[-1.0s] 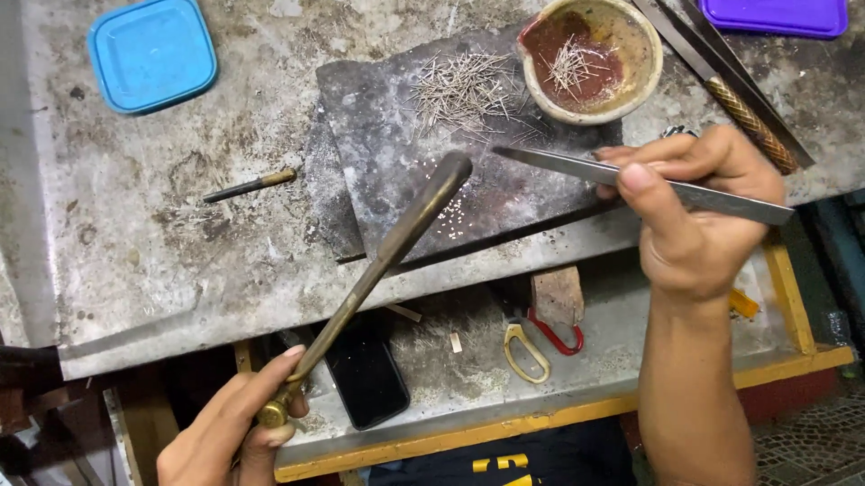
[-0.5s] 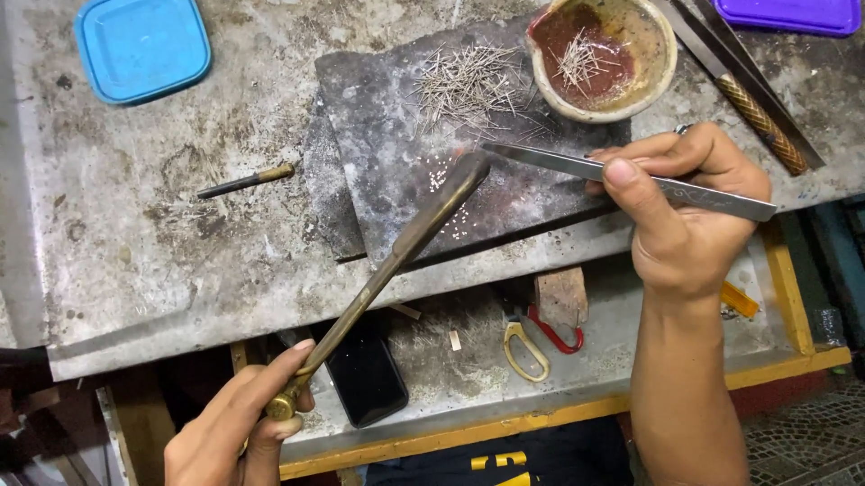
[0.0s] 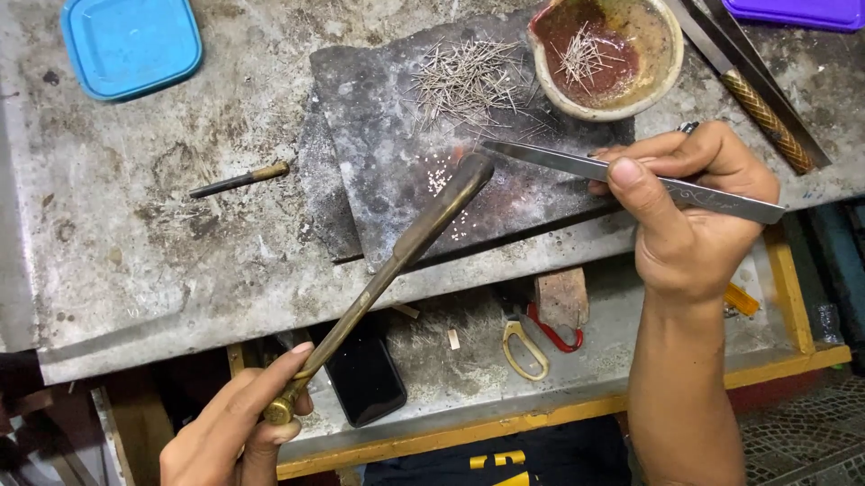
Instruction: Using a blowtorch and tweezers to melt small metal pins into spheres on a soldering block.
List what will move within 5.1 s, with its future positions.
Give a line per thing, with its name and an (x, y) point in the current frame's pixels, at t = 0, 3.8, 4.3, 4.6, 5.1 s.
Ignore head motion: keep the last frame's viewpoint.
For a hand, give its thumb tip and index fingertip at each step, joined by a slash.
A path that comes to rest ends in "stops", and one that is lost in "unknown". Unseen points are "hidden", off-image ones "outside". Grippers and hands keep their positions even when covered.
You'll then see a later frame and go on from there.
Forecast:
brass blowtorch: (378, 281) hidden hidden (306, 286) (376, 301)
long steel tweezers: (632, 180) (712, 185) (725, 196) (687, 233) (676, 264)
right hand: (617, 156)/(648, 175) (679, 191)/(718, 184) (686, 205)/(733, 196) (639, 219)/(687, 228) (673, 253)/(702, 268)

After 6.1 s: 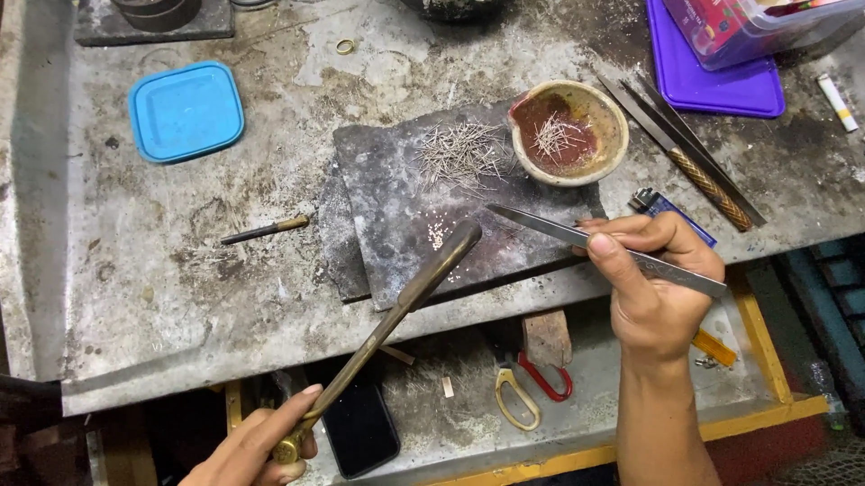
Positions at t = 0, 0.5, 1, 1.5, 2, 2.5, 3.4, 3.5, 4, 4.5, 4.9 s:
brass blowtorch: (380, 332) (381, 330) (384, 330) (384, 330) (385, 327) (385, 328) (331, 336) (323, 338) (330, 342) (376, 341) (375, 338)
long steel tweezers: (607, 248) (606, 248) (606, 249) (604, 251) (604, 250) (605, 252) (685, 199) (697, 221) (639, 257) (643, 274) (625, 271)
left hand: (288, 476)/(321, 389) (282, 472)/(323, 389) (282, 473)/(323, 386) (293, 475)/(324, 387) (280, 467)/(327, 387) (281, 465)/(328, 387) outside/(274, 414) outside/(266, 413) outside/(271, 416) outside/(316, 406) (281, 466)/(314, 397)
right hand: (597, 238)/(621, 253) (596, 236)/(620, 252) (597, 238)/(622, 254) (594, 239)/(621, 254) (596, 237)/(620, 253) (597, 239)/(622, 255) (677, 181)/(704, 203) (673, 206)/(719, 214) (605, 262)/(646, 255) (637, 267)/(672, 277) (618, 256)/(651, 270)

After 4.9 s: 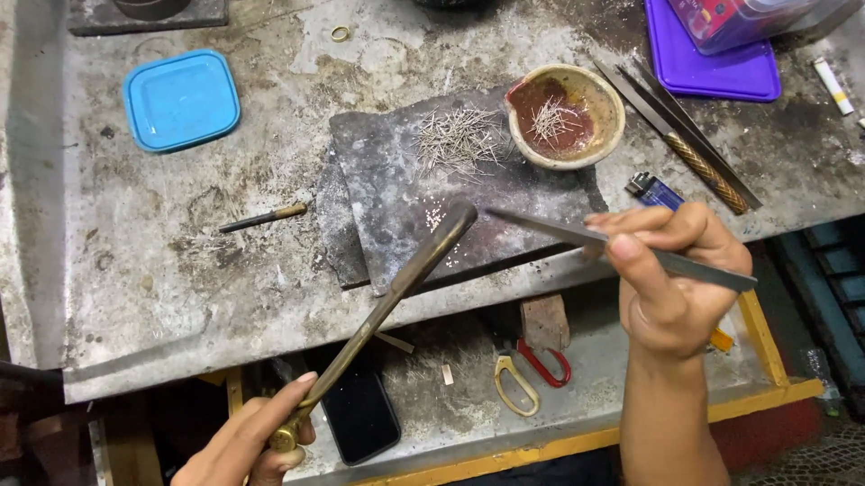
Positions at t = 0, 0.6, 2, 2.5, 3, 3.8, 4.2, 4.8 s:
brass blowtorch: (374, 320) (383, 307) (338, 314) (344, 309) (363, 316) (376, 317) (382, 312) (386, 311)
long steel tweezers: (622, 248) (598, 223) (668, 172) (641, 259) (644, 251) (616, 239) (601, 230) (598, 231)
left hand: (283, 445)/(314, 378) (298, 410)/(324, 363) (264, 457)/(281, 380) (264, 456)/(281, 383) (275, 464)/(305, 389) (280, 462)/(318, 381) (291, 432)/(320, 368) (293, 421)/(323, 364)
right hand: (615, 234)/(648, 247) (588, 208)/(614, 225) (659, 157)/(684, 173) (601, 257)/(645, 257) (602, 245)/(644, 252) (610, 227)/(642, 240) (590, 216)/(624, 233) (588, 216)/(622, 231)

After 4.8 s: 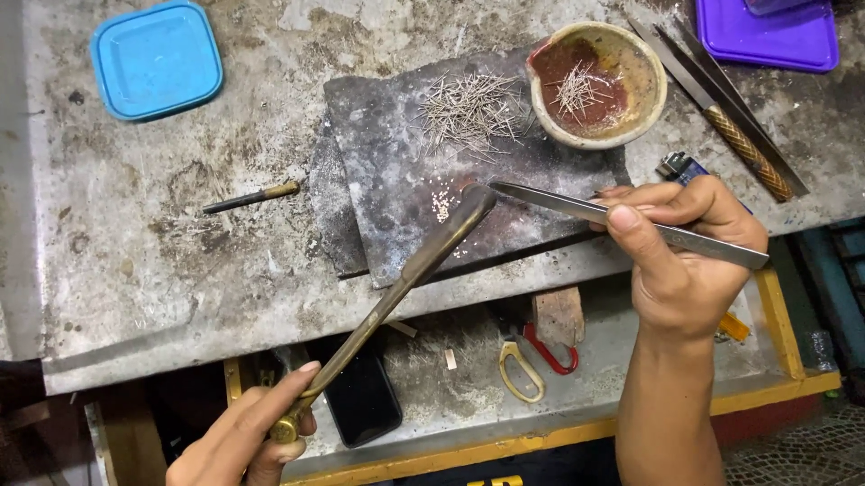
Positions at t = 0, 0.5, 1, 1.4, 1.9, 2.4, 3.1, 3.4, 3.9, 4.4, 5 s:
brass blowtorch: (385, 305) (388, 303) (356, 303) (336, 308) (370, 313) (378, 306) (389, 294) (390, 293) (391, 292) (388, 295) (253, 317)
long steel tweezers: (629, 223) (631, 223) (727, 180) (713, 213) (683, 216) (660, 222) (643, 208) (640, 208) (640, 209) (639, 211) (729, 207)
left hand: (284, 425)/(316, 364) (292, 428)/(318, 363) (262, 464)/(288, 384) (251, 463)/(270, 385) (275, 474)/(302, 388) (282, 429)/(310, 370) (292, 411)/(319, 357) (293, 408)/(321, 354) (292, 411)/(322, 354) (292, 417)/(318, 357) outside/(210, 406)
right hand: (618, 205)/(657, 224) (621, 204)/(657, 225) (729, 167)/(756, 194) (668, 220)/(731, 201) (651, 214)/(697, 212) (651, 206)/(692, 222) (633, 190)/(669, 211) (632, 191)/(666, 211) (628, 192)/(666, 213) (630, 193)/(667, 212) (751, 243)/(753, 218)

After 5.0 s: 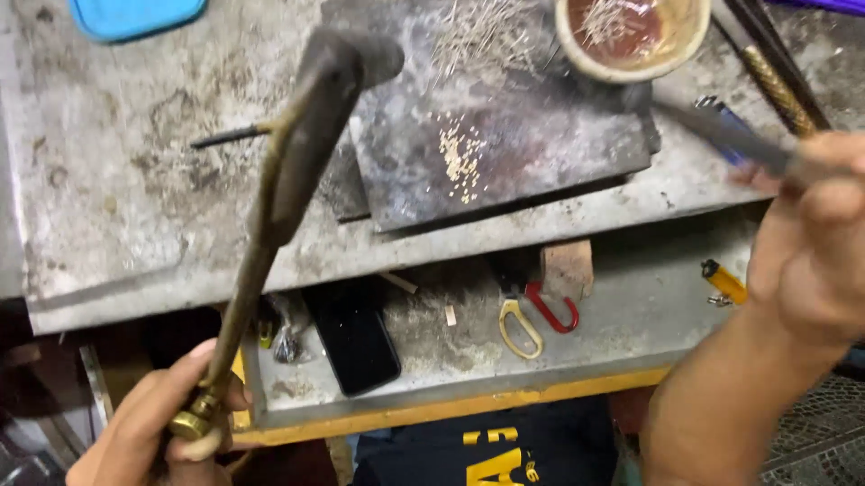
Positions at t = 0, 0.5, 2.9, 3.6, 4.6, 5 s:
brass blowtorch: (257, 257) (206, 295) (203, 304) (216, 313) (222, 296) (198, 294)
long steel tweezers: (770, 153) (517, 380) hidden (492, 342) (492, 357) (515, 344)
thin pale wooden strip: (399, 281) (399, 281) (399, 281) (399, 281) (440, 344) (438, 358)
left hand: (186, 427)/(215, 342) (165, 449)/(177, 389) (173, 433)/(183, 387) (176, 439)/(183, 392) (189, 430)/(189, 387) (195, 448)/(185, 384)
right hand: (792, 190)/(795, 165) (489, 388)/(513, 383) unknown

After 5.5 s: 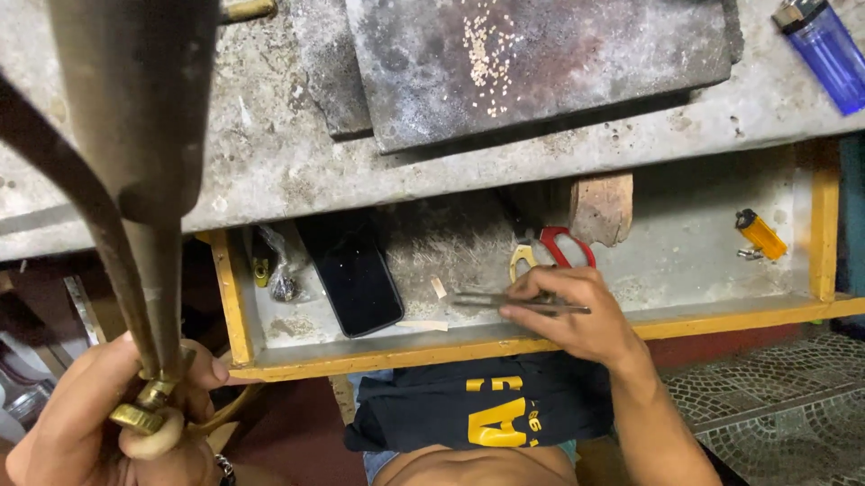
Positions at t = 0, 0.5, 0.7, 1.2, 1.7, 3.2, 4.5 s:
brass blowtorch: (139, 223) (147, 224) (147, 224) (229, 204) (389, 197) (394, 188) (393, 177)
long steel tweezers: (522, 304) (475, 298) (471, 304) (507, 318) (814, 160) (742, 89) (736, 91)
left hand: (184, 420)/(182, 327) (185, 415)/(175, 322) (178, 404)/(166, 322) (155, 357)/(168, 313) (220, 397)/(279, 287) (227, 341)/(293, 258) (250, 310)/(292, 249)
right hand: (507, 310)/(514, 299) (460, 299)/(470, 300) (441, 297)/(455, 300) (481, 312)/(493, 310) (855, 165)/outside (728, 63)/(769, 99) (721, 66)/(767, 99)

